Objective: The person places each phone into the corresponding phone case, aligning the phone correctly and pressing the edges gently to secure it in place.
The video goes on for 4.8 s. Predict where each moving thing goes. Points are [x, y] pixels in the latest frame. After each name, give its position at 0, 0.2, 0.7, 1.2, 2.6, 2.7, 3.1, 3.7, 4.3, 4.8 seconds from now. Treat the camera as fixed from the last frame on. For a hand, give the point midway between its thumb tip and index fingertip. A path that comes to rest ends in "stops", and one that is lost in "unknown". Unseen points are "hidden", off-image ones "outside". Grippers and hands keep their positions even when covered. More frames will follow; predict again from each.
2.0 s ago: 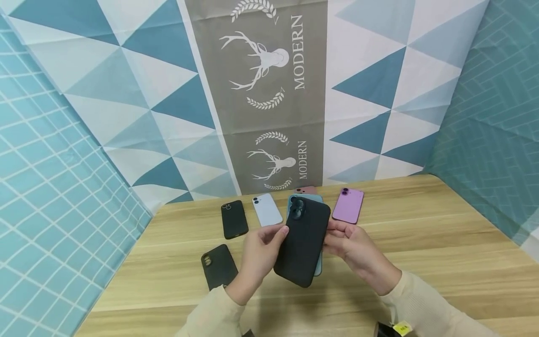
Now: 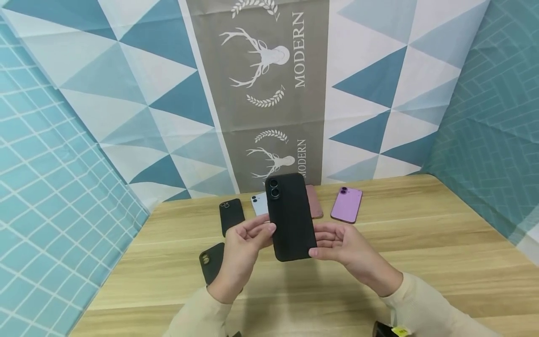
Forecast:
black phone case: [291, 217] [294, 218] [300, 209] [297, 210] [300, 209] [302, 211] [306, 224] [300, 230] [301, 242] [303, 246]
left hand: [270, 224] [272, 224] [287, 242] [286, 241] [287, 242] [287, 244] [291, 257] [285, 251] [285, 251] [287, 257]

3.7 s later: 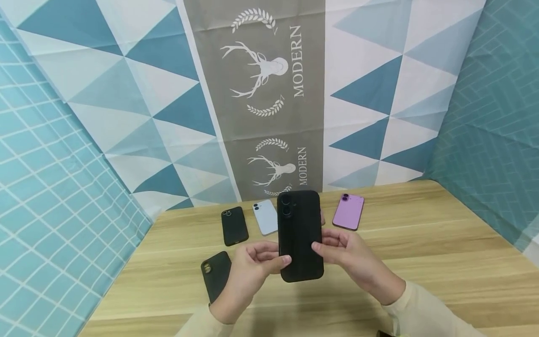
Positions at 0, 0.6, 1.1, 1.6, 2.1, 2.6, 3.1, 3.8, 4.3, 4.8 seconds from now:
black phone case: [300, 236] [301, 248] [302, 252] [303, 252] [301, 249] [295, 239] [297, 246] [295, 246] [305, 253] [303, 254]
left hand: [285, 257] [285, 256] [287, 262] [286, 249] [285, 244] [279, 231] [278, 233] [277, 226] [285, 232] [282, 221]
right hand: [307, 245] [313, 255] [308, 251] [309, 251] [306, 237] [302, 231] [297, 226] [296, 224] [304, 215] [302, 216]

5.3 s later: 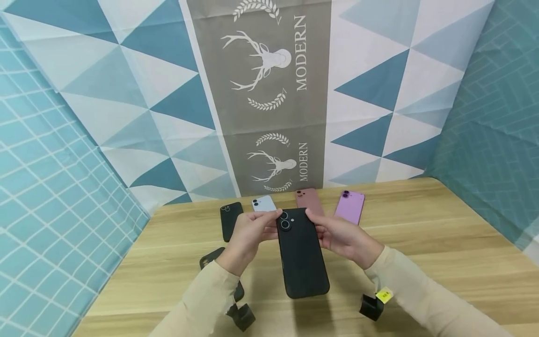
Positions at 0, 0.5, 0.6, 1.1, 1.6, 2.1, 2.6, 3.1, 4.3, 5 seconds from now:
black phone case: [302, 252] [304, 245] [305, 241] [298, 232] [299, 231] [296, 253] [299, 268] [301, 273] [303, 282] [303, 282]
black phone case: [212, 258] [212, 258] [212, 258] [212, 258] [212, 258] [212, 258] [212, 258] [212, 258] [212, 258] [230, 278]
left hand: [278, 216] [280, 218] [282, 225] [279, 221] [287, 236] [282, 261] [287, 275] [289, 279] [259, 261] [224, 281]
right hand: [297, 218] [298, 224] [297, 222] [295, 232] [299, 230] [330, 206] [345, 203] [345, 200] [343, 208] [344, 208]

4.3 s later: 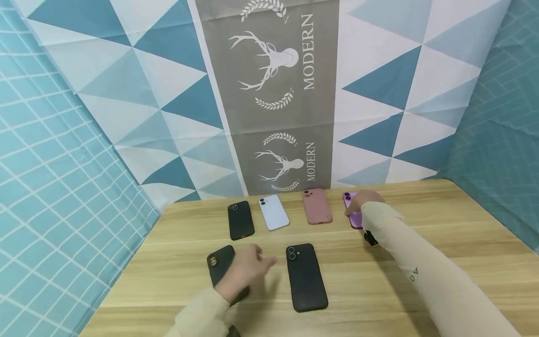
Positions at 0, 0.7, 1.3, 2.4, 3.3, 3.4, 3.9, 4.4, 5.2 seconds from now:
black phone case: [222, 267] [231, 273] [229, 267] [239, 266] [268, 246] [273, 244] [289, 241] [277, 232] [286, 236]
purple phone: [354, 211] [354, 209] [361, 210] [356, 212] [314, 216] [311, 217] [312, 223] [303, 228] hidden
left hand: [264, 260] [229, 278] [226, 267] [233, 260] [260, 238] [265, 236] [276, 232] stops
right hand: [351, 208] [352, 209] [358, 209] [362, 210] [323, 208] [321, 209] [310, 217] [302, 224] [306, 226]

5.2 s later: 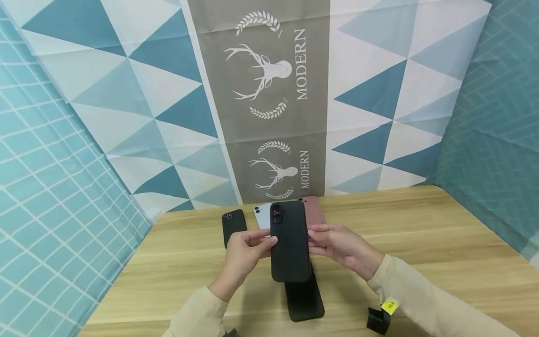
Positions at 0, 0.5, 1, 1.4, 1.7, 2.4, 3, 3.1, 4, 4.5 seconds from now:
black phone case: [290, 242] [294, 239] [299, 217] [289, 215] [287, 216] [283, 212] [284, 214] [285, 214] [292, 224] [290, 228]
left hand: [270, 237] [275, 238] [290, 248] [281, 246] [278, 246] [273, 239] [276, 240] [276, 240] [280, 246] [275, 245]
right hand: [301, 233] [302, 230] [307, 216] [298, 240] [296, 239] [295, 232] [296, 236] [296, 238] [296, 239] [293, 240]

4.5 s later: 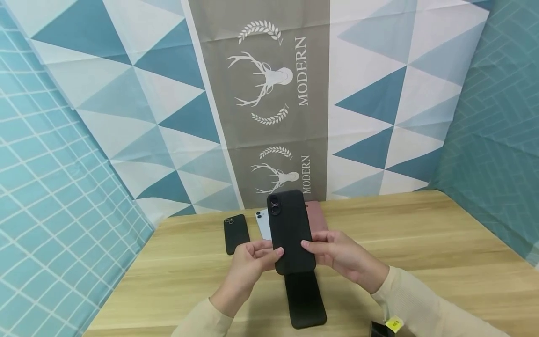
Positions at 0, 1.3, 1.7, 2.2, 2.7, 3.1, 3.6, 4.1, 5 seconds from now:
black phone case: [291, 232] [298, 240] [299, 245] [299, 246] [301, 251] [296, 249] [303, 252] [301, 258] [300, 263]
right hand: [294, 244] [299, 238] [300, 242] [300, 239] [302, 242] [299, 238] stops

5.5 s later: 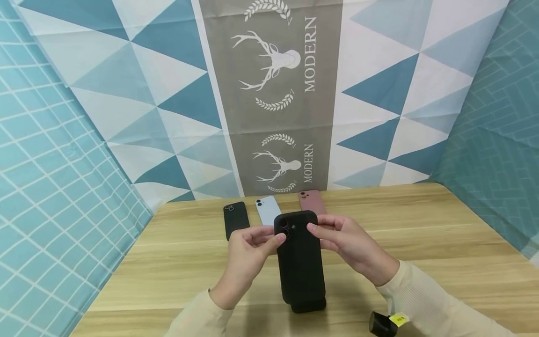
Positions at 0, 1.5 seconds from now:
black phone case: [300, 256] [306, 271]

